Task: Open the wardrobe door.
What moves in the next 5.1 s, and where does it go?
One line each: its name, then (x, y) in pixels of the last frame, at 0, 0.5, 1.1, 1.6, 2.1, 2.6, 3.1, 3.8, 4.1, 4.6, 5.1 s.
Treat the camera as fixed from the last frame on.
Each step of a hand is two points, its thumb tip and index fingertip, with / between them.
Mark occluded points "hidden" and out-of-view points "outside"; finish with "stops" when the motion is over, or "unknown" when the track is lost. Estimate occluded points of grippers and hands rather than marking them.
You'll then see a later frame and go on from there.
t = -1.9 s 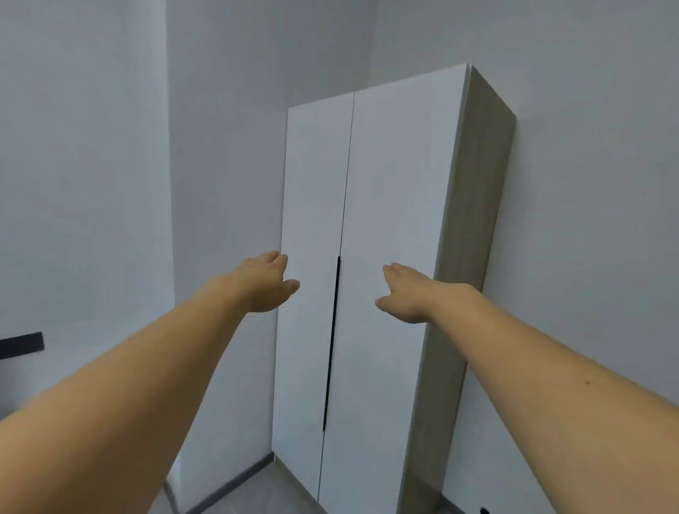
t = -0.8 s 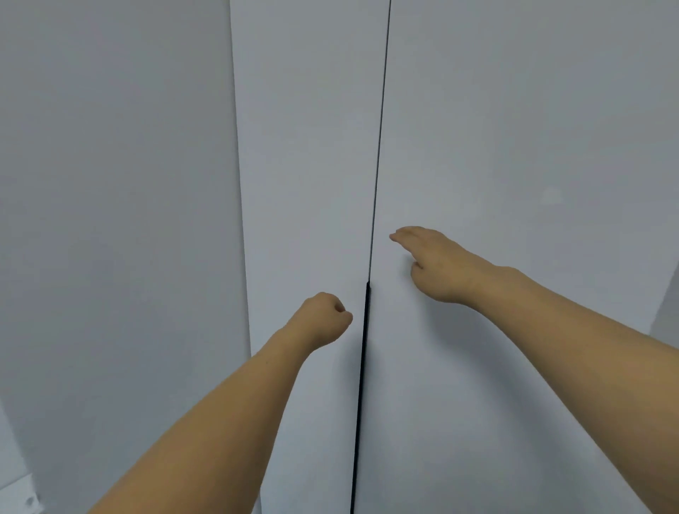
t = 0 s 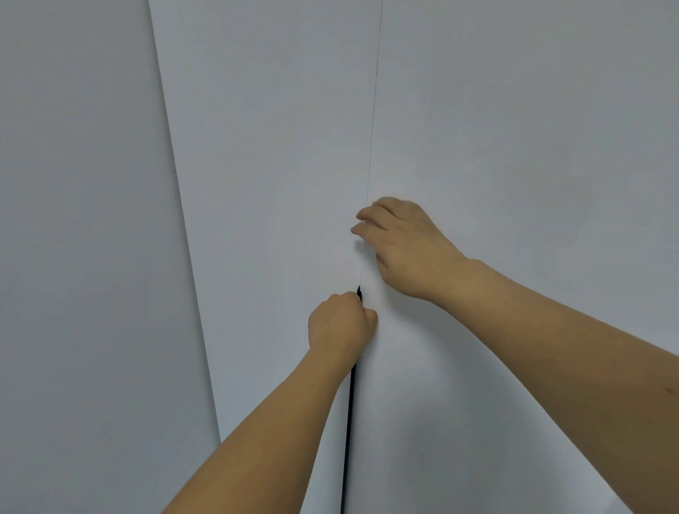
white wardrobe door with black handle: (525, 260) (537, 280) hidden hidden hidden hidden hidden hidden hidden hidden hidden
plain white wardrobe door: (276, 254) (276, 254) (276, 254) (276, 254) (276, 254) (276, 254) (276, 254) (276, 254) (273, 236) (272, 245) (200, 285)
left hand: (354, 311)/(350, 318) (348, 341)/(341, 348) (367, 465)/(377, 445) outside unknown
right hand: (384, 240)/(354, 220) (369, 248)/(348, 239) (419, 354)/(345, 311) unknown

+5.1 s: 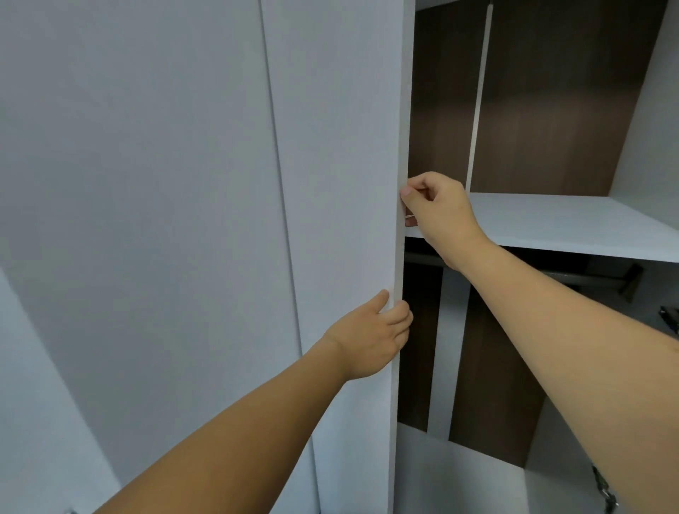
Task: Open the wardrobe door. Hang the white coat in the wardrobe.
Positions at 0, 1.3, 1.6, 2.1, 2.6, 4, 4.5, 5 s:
plain white wardrobe door: (347, 254) (220, 256) (211, 252) (202, 256) (197, 278) hidden hidden hidden
left hand: (385, 344)/(403, 321) (142, 355)/(174, 312) (139, 351)/(173, 310) (135, 350)/(168, 310) (67, 368)/(70, 335) unknown
right hand: (404, 188)/(397, 188) (145, 208)/(126, 151) (162, 215)/(148, 160) (163, 220)/(147, 168) (143, 292)/(148, 238) unknown

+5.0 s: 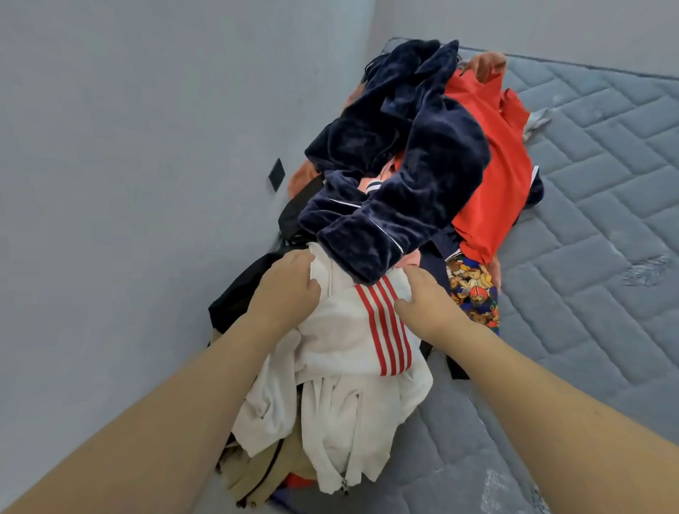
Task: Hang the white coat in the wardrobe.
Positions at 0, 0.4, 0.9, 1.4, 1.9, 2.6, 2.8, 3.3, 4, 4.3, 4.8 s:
white hooded coat with red stripes: (345, 355) (328, 345) (337, 361) (414, 385) (430, 392) (445, 415) (466, 428) outside hidden hidden hidden
left hand: (309, 277)/(311, 269) (299, 301)/(286, 282) (336, 386)/(319, 388) (408, 381)/(418, 386) (398, 299)/(352, 288) (438, 359)/(387, 303) (427, 351)/(426, 349) outside unknown
right hand: (400, 298)/(398, 266) (351, 327)/(364, 287) (399, 333)/(399, 338) (483, 380)/(509, 384) (481, 387)/(485, 399) (508, 417)/(482, 382) (544, 397)/(511, 394) outside unknown

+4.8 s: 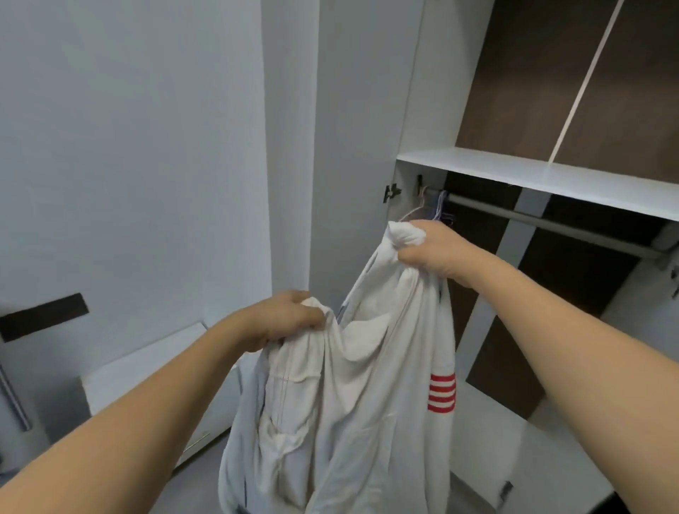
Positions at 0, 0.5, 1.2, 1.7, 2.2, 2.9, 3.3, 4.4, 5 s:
white hooded coat with red stripes: (355, 387) (386, 303) (450, 270) (459, 254) (472, 259) (492, 262) (485, 264) (478, 276) (493, 307)
dark purple wire hanger: hidden hidden hidden hidden hidden (441, 213) (441, 213) (436, 218) (453, 219)
left hand: (320, 324)/(318, 323) (399, 274)/(383, 261) (438, 229)/(434, 238) (504, 130)/(511, 140) (510, 181)/(509, 191) (465, 242)/(468, 235) (433, 232)/(431, 230) (439, 216)/(439, 219) (450, 223)/(443, 229)
right hand: (401, 255)/(400, 254) (445, 203)/(438, 200) (498, 169)/(498, 168) (536, 234)/(536, 227) (518, 228)/(514, 226) (533, 214)/(535, 210) (525, 214)/(527, 211) (533, 210)/(533, 227) (547, 231)/(541, 241)

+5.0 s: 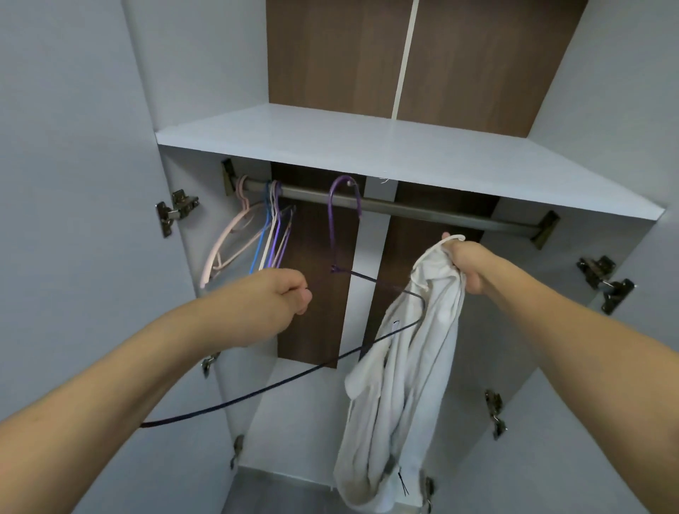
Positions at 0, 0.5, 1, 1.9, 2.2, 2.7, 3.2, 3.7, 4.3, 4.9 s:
white hooded coat with red stripes: (401, 376) (413, 381) (409, 361) (446, 354) (469, 357) (440, 358) (423, 324) (450, 322) (444, 322) (429, 338)
dark purple wire hanger: (318, 313) (352, 298) (383, 285) (430, 251) (470, 256) (450, 274) (489, 248) (504, 249) (509, 235) (485, 226)
left hand: (307, 289)/(298, 311) (347, 270)/(340, 290) (369, 272)/(367, 293) (391, 360)/(369, 359) (354, 295)/(364, 297) (369, 164)/(376, 168) (461, 82)/(471, 95) (479, 101)/(468, 127) (455, 134)/(446, 130) (301, 168)/(304, 184)
right hand: (441, 239)/(432, 251) (464, 227)/(458, 223) (435, 239)/(429, 238) (426, 202)/(454, 218) (461, 203)/(491, 226) (441, 233)/(460, 230) (458, 204)/(499, 157) (479, 208)/(505, 137) (494, 192)/(510, 200) (483, 168)/(501, 192)

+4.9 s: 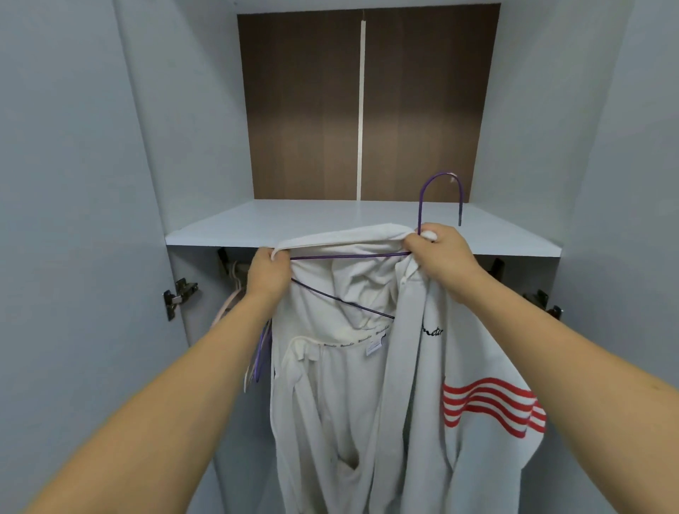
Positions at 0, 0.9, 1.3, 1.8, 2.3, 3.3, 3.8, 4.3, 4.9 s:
white hooded coat with red stripes: (398, 376) (427, 405) (415, 397) (427, 379) (424, 355) (425, 412) (411, 411) (416, 412) (425, 402)
dark purple wire hanger: (412, 278) (446, 323) (439, 308) (426, 284) (439, 260) (466, 291) (455, 301) (453, 315) (507, 313)
left hand: (281, 252)/(284, 263) (294, 246)/(305, 246) (348, 235)/(355, 247) (373, 208)/(383, 212) (390, 187)/(398, 195) (348, 315)/(353, 313) (382, 267)/(393, 280) (410, 277)/(404, 276) (339, 351)/(346, 355)
right hand: (411, 237)/(424, 253) (435, 291)/(452, 298) (437, 272)/(454, 282) (394, 301)/(421, 246) (422, 250)/(436, 242) (470, 294)/(466, 278) (462, 310)/(444, 316) (411, 349)/(432, 325) (486, 320)/(487, 314)

